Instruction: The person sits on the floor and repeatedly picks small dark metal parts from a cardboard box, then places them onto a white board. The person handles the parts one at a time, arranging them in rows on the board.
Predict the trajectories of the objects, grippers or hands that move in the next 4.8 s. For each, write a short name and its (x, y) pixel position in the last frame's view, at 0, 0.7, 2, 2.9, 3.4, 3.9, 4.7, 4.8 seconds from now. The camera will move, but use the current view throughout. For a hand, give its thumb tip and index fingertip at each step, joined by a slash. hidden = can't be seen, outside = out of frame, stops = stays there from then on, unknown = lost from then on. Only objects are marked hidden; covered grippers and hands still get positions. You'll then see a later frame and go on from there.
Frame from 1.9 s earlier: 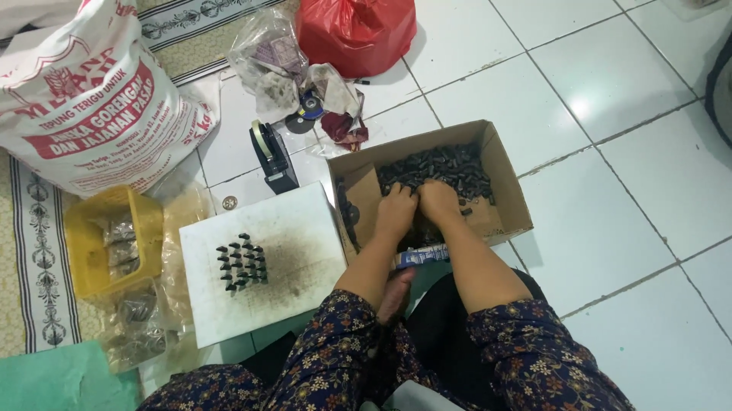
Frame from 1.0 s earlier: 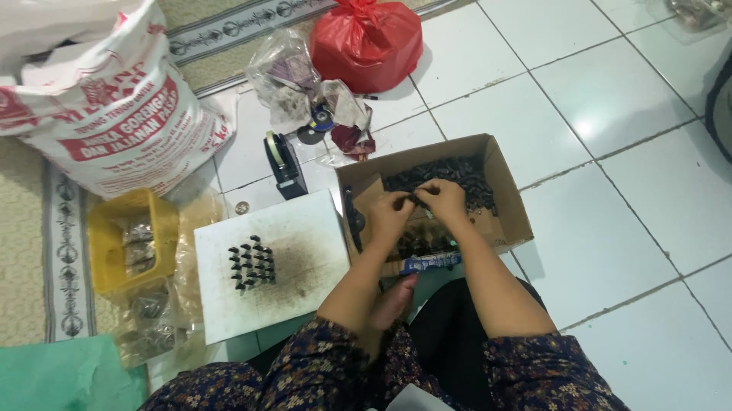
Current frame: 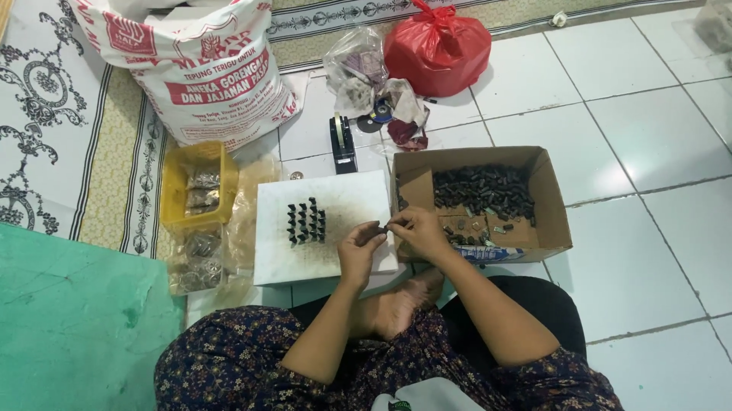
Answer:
small dark metal part: (382, 229) (381, 234) (387, 233) (377, 223) (326, 201) stops
left hand: (387, 237)/(379, 222) (390, 241)/(381, 227) (393, 239)/(383, 221) (377, 225)/(369, 217) (323, 203)/(324, 196) (310, 203)/(321, 190) (379, 197)/(386, 187) (409, 204)/(415, 192)
right hand: (391, 225)/(389, 219) (394, 234)/(394, 230) (394, 231)/(395, 233) (382, 230)/(384, 221) (329, 205)/(330, 196) (330, 200)/(330, 196) (411, 185)/(407, 178) (444, 182)/(440, 175)

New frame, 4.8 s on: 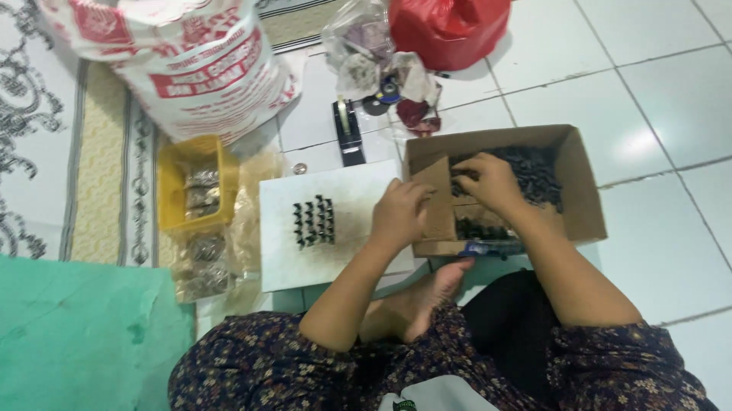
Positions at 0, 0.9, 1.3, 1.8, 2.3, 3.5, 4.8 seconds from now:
small dark metal part: hidden hidden (481, 195) (478, 202) (476, 191) (400, 228) (395, 226)
left hand: (424, 206)/(431, 192) (469, 215)/(469, 213) (472, 210)/(476, 190) (471, 208)/(471, 202) (472, 189)/(465, 186) (396, 223)/(399, 220) (389, 227)/(391, 222)
right hand: (461, 177)/(456, 168) (498, 195)/(491, 189) (471, 202)/(476, 197) (477, 203)/(479, 202) (492, 179)/(491, 178) (410, 219)/(403, 211) (397, 231)/(395, 219)

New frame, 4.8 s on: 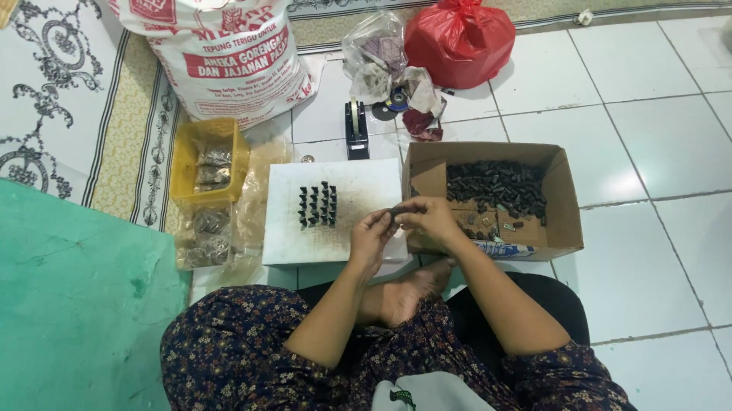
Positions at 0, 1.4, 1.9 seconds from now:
small dark metal part: (397, 211) (364, 216) (347, 221)
left hand: (390, 214)/(392, 211) (343, 226)/(350, 213) (442, 218)/(449, 210)
right hand: (397, 218)/(397, 207) (361, 223)/(359, 211) (495, 205)/(498, 200)

